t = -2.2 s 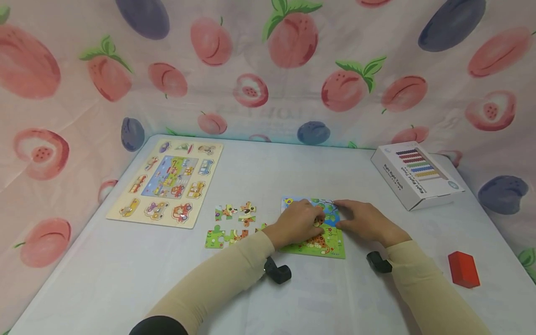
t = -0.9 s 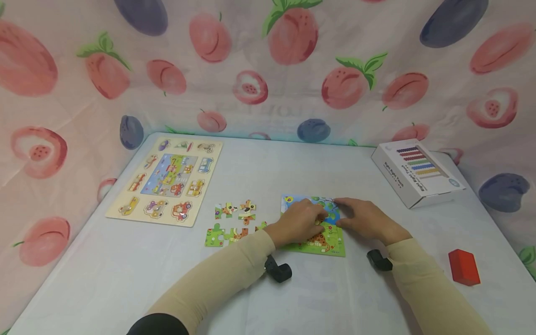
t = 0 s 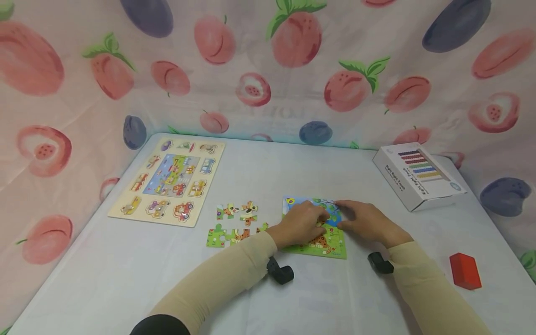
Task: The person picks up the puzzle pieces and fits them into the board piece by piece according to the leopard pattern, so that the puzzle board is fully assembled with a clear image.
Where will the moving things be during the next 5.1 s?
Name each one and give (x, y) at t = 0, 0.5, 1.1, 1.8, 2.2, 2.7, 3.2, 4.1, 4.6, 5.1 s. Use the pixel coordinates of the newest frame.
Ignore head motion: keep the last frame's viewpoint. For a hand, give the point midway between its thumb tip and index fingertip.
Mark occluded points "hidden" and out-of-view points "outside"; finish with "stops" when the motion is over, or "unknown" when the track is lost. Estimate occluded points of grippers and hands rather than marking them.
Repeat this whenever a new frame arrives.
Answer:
leopard face puzzle piece: (249, 210) (249, 210) (249, 210) (249, 210) (249, 210) (250, 212) (249, 211) (255, 209) (267, 210) (282, 215)
left hand: (329, 224) (329, 224) (310, 216) (276, 209) (261, 209) (252, 211) (248, 211) (253, 211) (266, 211) (281, 215)

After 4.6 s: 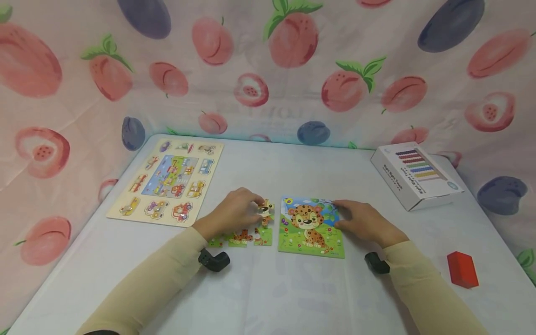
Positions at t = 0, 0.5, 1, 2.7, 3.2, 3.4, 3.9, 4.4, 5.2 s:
leopard face puzzle piece: (265, 210) (280, 214) (288, 220) (306, 219) (308, 220) stops
left hand: (265, 211) (279, 215) (289, 219) (308, 223) (311, 222) (310, 223) (312, 223) (313, 223) (308, 220)

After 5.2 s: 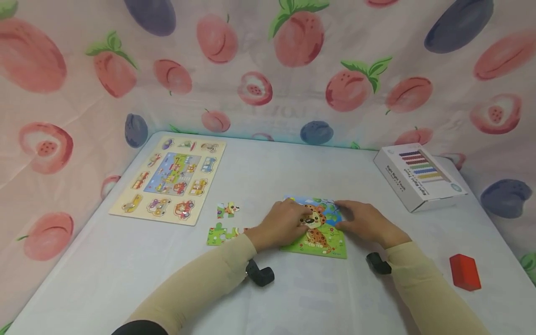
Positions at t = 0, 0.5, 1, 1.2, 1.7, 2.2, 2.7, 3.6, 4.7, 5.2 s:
puzzle piece with flowers and leopard cheek: (227, 210) (227, 210) (227, 210) (227, 210) (227, 210) (228, 209) (228, 209) (240, 207) (286, 216) (293, 221)
left hand: (311, 220) (283, 212) (259, 207) (250, 206) (233, 207) (226, 209) (225, 210) (238, 207) (281, 215) (289, 219)

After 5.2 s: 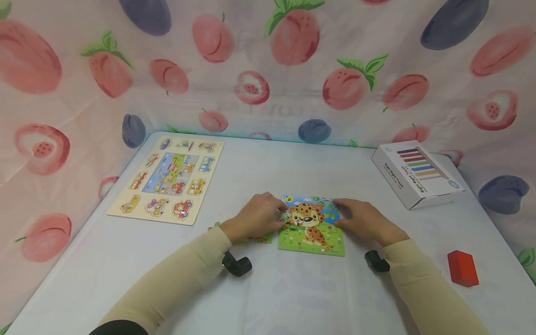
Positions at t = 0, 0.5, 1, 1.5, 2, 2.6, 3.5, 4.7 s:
left hand: (287, 217) (291, 219) (293, 218) (294, 219) (294, 220) (294, 220) (277, 215) (234, 223)

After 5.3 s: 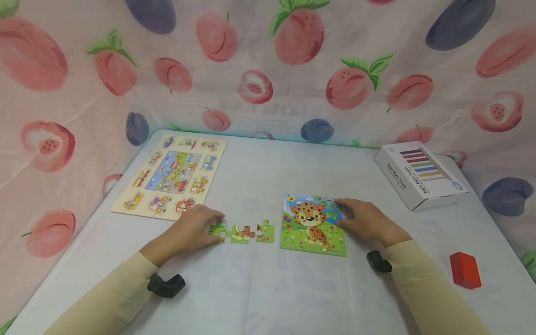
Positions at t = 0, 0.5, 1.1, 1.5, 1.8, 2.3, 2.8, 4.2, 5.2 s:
green grass corner puzzle piece: (218, 231) (218, 231) (218, 231) (216, 225) (222, 222) (243, 226) (263, 231) (293, 233) (294, 233)
left hand: (224, 229) (224, 231) (224, 230) (224, 225) (229, 222) (250, 225) (269, 231) (298, 234) (301, 234)

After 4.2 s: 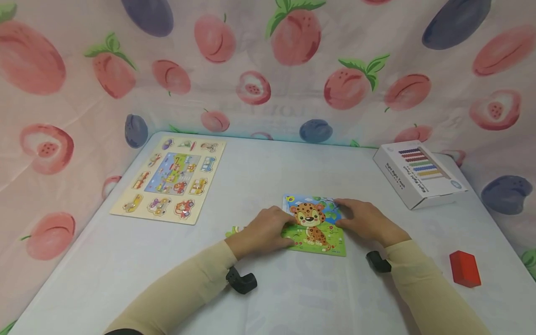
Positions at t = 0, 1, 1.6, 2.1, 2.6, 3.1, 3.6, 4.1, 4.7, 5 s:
left hand: (298, 234) (301, 235) (298, 235) (291, 234) (277, 229) (256, 227) (244, 232) (240, 233) (237, 231) (237, 229)

